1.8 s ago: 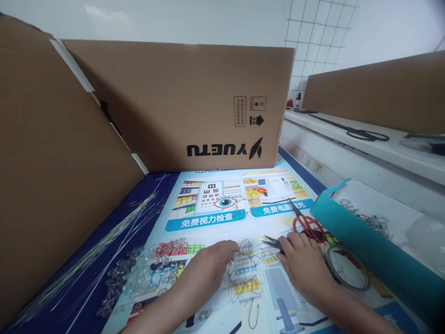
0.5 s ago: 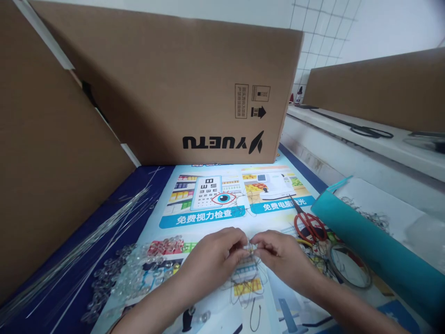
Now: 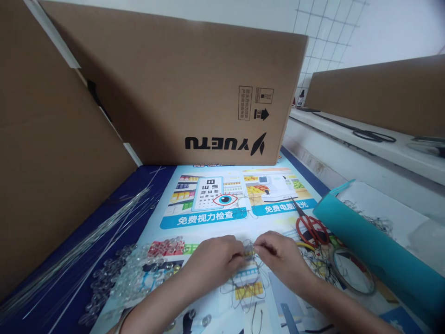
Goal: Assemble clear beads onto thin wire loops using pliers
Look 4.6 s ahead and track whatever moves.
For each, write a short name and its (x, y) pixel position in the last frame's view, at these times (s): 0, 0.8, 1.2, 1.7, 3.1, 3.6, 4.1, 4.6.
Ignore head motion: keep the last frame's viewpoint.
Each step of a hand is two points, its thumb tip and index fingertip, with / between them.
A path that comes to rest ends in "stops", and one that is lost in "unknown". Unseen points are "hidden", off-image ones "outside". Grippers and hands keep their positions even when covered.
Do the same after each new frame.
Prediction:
wire loop ornament with clear beads: (247, 271) (248, 270) (247, 270) (245, 273) (249, 278) stops
left hand: (240, 258)/(238, 264) (237, 253)/(241, 259) (238, 252)/(242, 260) (239, 255)/(241, 263) (243, 259)/(243, 269) (243, 256)/(244, 266) (248, 257)/(248, 268) (242, 259)/(253, 264)
right hand: (261, 248)/(257, 252) (257, 248)/(250, 250) (257, 252)/(251, 260) (257, 251)/(245, 253) (259, 259)/(249, 261) (258, 259)/(254, 265) (259, 252)/(253, 254) (260, 253)/(258, 259)

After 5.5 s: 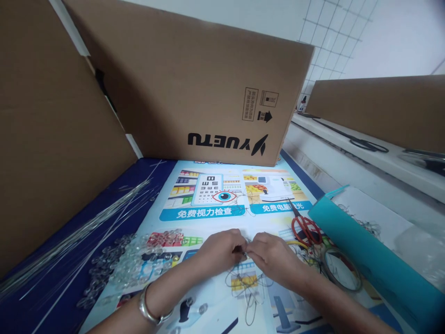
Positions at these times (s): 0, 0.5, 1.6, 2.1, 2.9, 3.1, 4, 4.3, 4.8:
left hand: (241, 255)/(245, 256) (240, 256)/(245, 257) (239, 256)/(247, 258) (241, 256)/(248, 258) (247, 262)/(246, 259) (251, 263)/(244, 258) (242, 262)/(243, 266) (242, 253)/(241, 263) (246, 247)/(241, 258)

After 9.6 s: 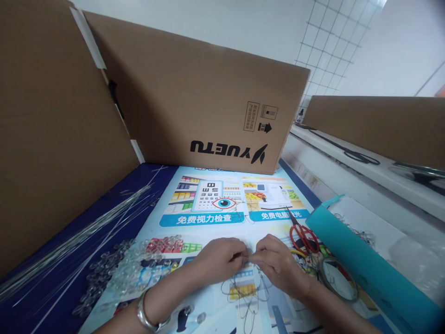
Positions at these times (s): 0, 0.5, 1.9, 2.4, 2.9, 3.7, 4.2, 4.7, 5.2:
wire loop ornament with clear beads: (245, 282) (249, 281) (255, 288) (260, 279) (257, 276) (253, 278) stops
yellow-handled pliers: (296, 252) (296, 252) (296, 252) (296, 252) (296, 258) (304, 236) (288, 235) (281, 258) (279, 263)
left hand: (241, 258)/(246, 264) (251, 256)/(249, 268) (257, 268)/(254, 271) (256, 250)/(246, 252) (253, 243)/(252, 238) (236, 234)/(240, 231) (235, 227)/(233, 231) (235, 221)/(231, 224) (238, 228)/(234, 234)
right hand: (258, 258)/(251, 263) (258, 258)/(253, 259) (261, 262)/(258, 270) (297, 253)/(290, 252) (296, 255)/(285, 255) (279, 241)/(285, 239) (273, 240)/(273, 233) (265, 261)/(263, 268) (257, 268)/(255, 273)

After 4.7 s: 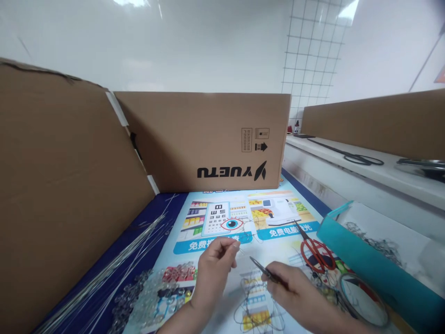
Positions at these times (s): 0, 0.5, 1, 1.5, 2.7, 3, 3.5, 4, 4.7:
left hand: (238, 242)/(236, 245) (241, 250)/(238, 255) (245, 251)/(241, 258) (242, 251)/(239, 258) (243, 263)/(246, 270) stops
right hand: (272, 283)/(270, 290) (264, 290)/(263, 296) (262, 281)/(270, 295) (259, 285)/(268, 299) (263, 284)/(266, 296) (264, 283)/(265, 295) (264, 284)/(266, 297) (263, 285)/(263, 296) (262, 284)/(267, 297)

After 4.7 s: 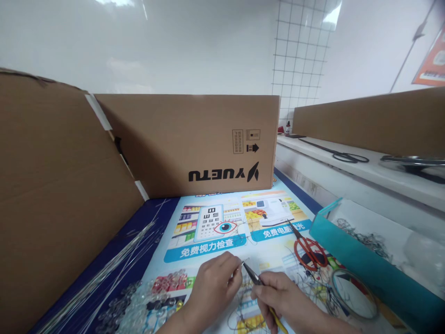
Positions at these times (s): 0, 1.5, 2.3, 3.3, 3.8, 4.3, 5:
wire loop ornament with clear beads: (246, 303) (247, 304) (249, 299) (250, 316) (250, 306) stops
yellow-handled pliers: (259, 282) (260, 281) (272, 271) (295, 258) stops
left hand: (236, 267)/(238, 275) (233, 269)/(239, 276) (233, 264)/(236, 273) (246, 279)/(244, 287) (241, 282)/(242, 291) (244, 277)/(244, 287) (244, 277)/(242, 288)
right hand: (255, 287)/(260, 300) (261, 288)/(260, 293) (271, 274)/(273, 279) (260, 277)/(257, 286) (261, 274)/(257, 282) (255, 275)/(253, 282) (253, 278)/(249, 284)

